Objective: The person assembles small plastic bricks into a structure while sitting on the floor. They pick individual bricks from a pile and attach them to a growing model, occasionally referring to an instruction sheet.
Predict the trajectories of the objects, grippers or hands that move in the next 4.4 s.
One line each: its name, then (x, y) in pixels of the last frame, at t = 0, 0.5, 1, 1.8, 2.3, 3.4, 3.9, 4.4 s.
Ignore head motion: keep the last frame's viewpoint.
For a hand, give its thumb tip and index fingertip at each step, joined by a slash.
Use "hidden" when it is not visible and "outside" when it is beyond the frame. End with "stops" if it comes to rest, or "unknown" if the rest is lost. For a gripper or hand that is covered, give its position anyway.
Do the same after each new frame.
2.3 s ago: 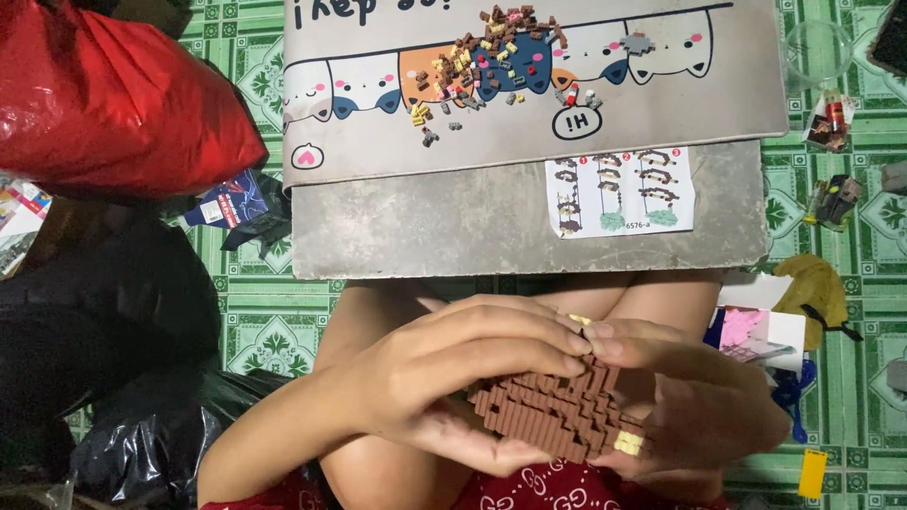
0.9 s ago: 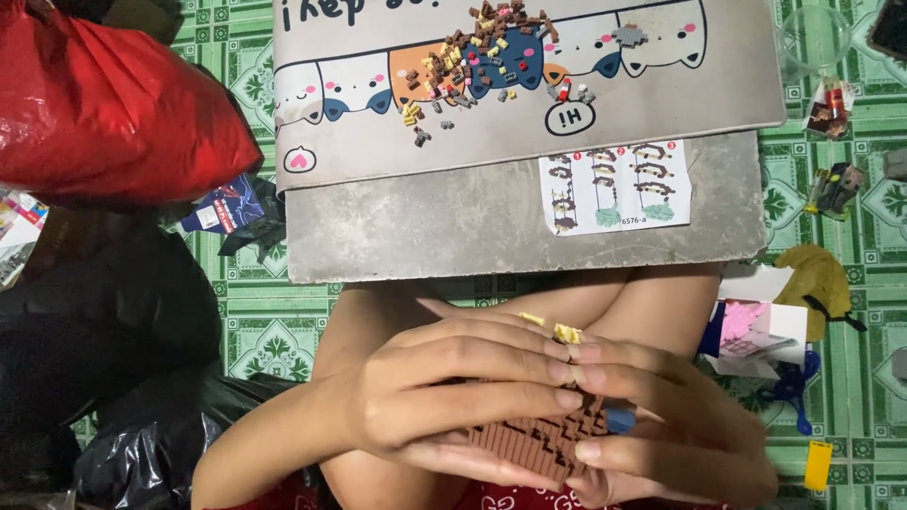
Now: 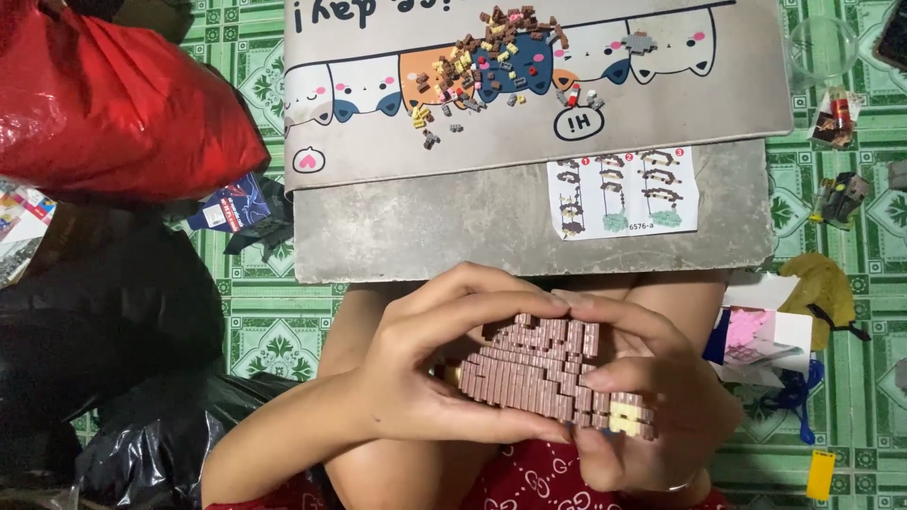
brown and yellow brick monkey model: (541, 374) (541, 408) (557, 401) (561, 390) (557, 390) (551, 392) (551, 395) (548, 372)
left hand: (549, 434)/(548, 307) (556, 461)/(551, 347) (556, 469)/(575, 447) (548, 443)/(576, 432) (542, 453)/(569, 433) (540, 459)/(565, 430) (551, 461)/(566, 435) (528, 418)/(541, 379)
right hand: (576, 439)/(592, 384) (577, 461)/(592, 430) (589, 443)/(603, 376) (598, 470)/(616, 436) (604, 491)/(601, 470) (583, 456)/(587, 423) (588, 455)/(591, 433) (588, 450)/(584, 364)

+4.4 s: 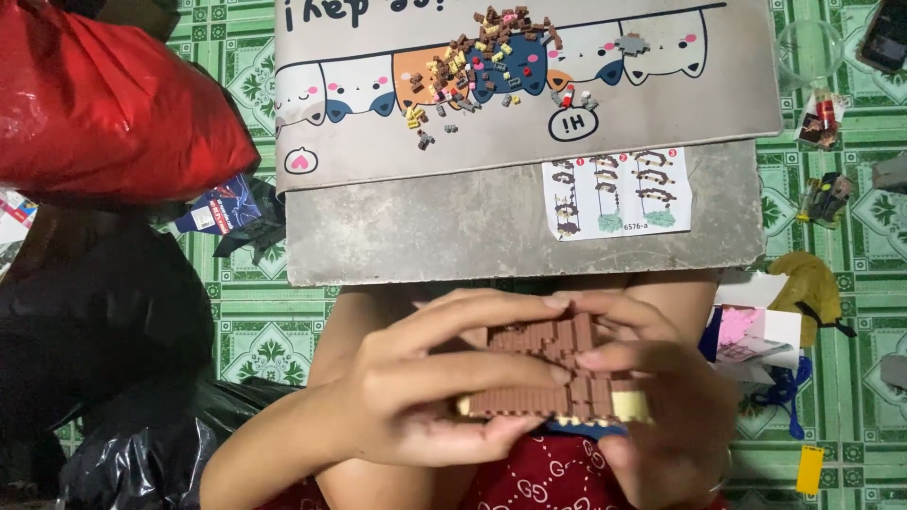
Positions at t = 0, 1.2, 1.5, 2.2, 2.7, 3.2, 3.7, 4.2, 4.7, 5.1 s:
brown and yellow brick monkey model: (553, 373) (553, 414) (553, 415) (540, 416) (526, 430) (522, 436) (529, 422) (517, 372) (425, 236) (389, 206)
left hand: (533, 420)/(547, 381) (527, 475)/(550, 463) (523, 476)/(547, 462) (521, 407)/(547, 370) (525, 374)/(554, 380) (522, 384)/(548, 384) (491, 358)/(547, 366) (481, 322)/(523, 319) (407, 233)/(432, 201) (373, 198)/(389, 184)
right hand: (593, 451)/(588, 364) (580, 480)/(580, 453) (581, 484)/(580, 451) (550, 483)/(610, 375) (543, 493)/(584, 431) (620, 465)/(585, 451) (583, 464)/(578, 423) (713, 236)/(727, 233) (734, 174)/(729, 171) (724, 177)/(716, 173)

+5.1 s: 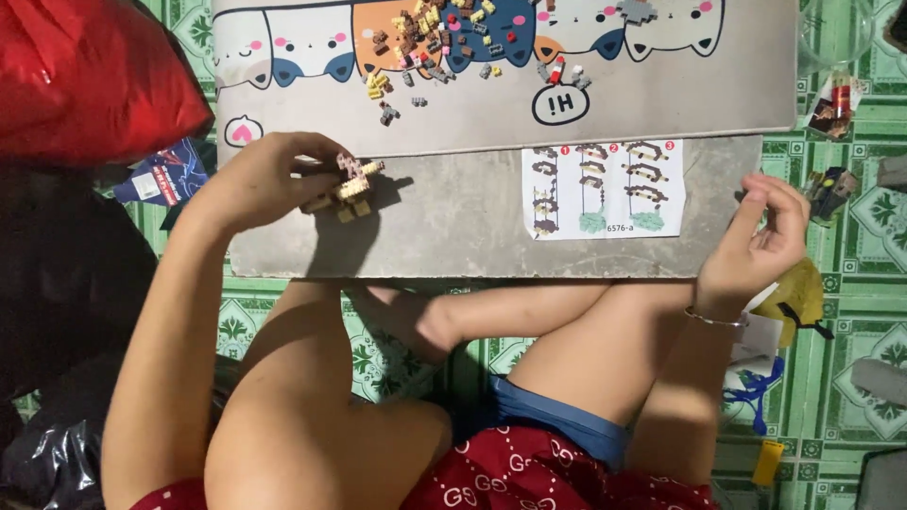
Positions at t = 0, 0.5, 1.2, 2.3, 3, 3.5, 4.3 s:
brown and yellow brick monkey model: (349, 186) (340, 175) (326, 170) (318, 187) stops
instruction sheet: (602, 190) (602, 190) (613, 239) (604, 208) (609, 199) (591, 193) (591, 193)
cat-print desk mat: (505, 48) (505, 48) (505, 48) (483, 89) (475, 77) (481, 45) (481, 45)
left hand: (323, 187)/(344, 167) (339, 201)/(331, 142) (321, 190)/(312, 137) (495, 140)/(492, 137) (488, 160)/(489, 147) (475, 179)/(490, 137) (393, 100)/(398, 53)
right hand: (754, 192)/(745, 185) (693, 215)/(714, 183) (628, 282)/(674, 284) (556, 264)/(599, 208) (563, 251)/(610, 191) (612, 94)/(607, 57) (514, 55)/(501, 31)

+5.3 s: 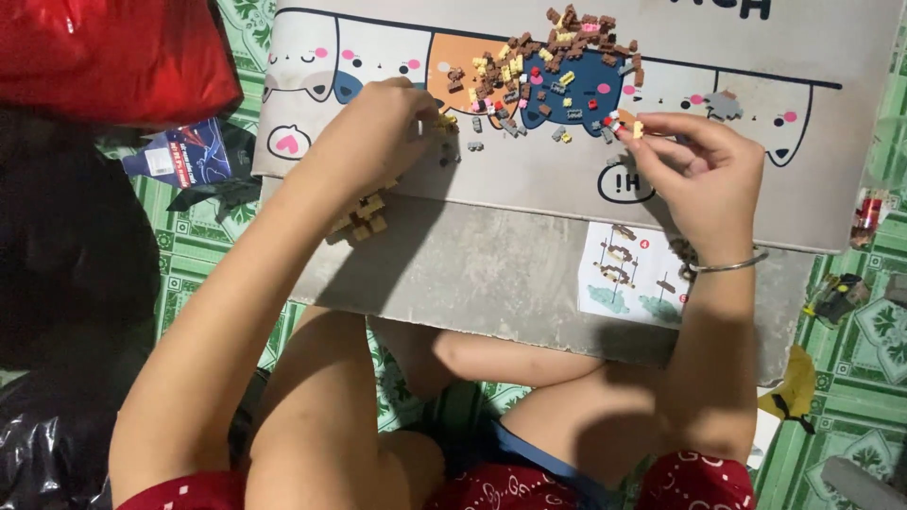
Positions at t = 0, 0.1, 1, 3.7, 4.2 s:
small yellow brick: (638, 129) (630, 135) (577, 176) (590, 182) (590, 182)
left hand: (424, 137)/(429, 127) (434, 134)/(429, 127) (517, 190)/(526, 184) (525, 195)/(527, 178) (526, 194)/(530, 175)
right hand: (633, 150)/(642, 123) (629, 152)/(637, 125) (582, 193)/(577, 173) unknown

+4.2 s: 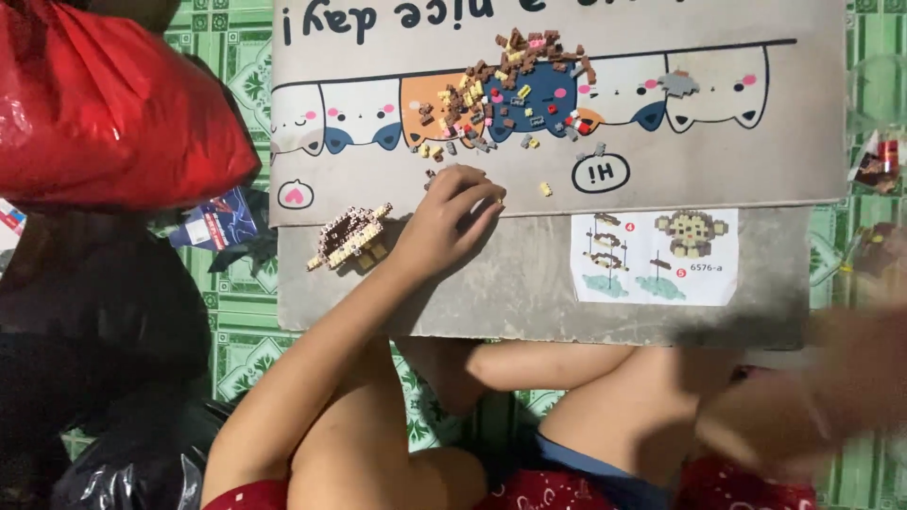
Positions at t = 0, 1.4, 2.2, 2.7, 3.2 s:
small yellow brick: (546, 188) (509, 198) (502, 199) stops
right hand: (693, 202)/(708, 149) (521, 203)/(522, 190) (515, 204)/(510, 192) stops

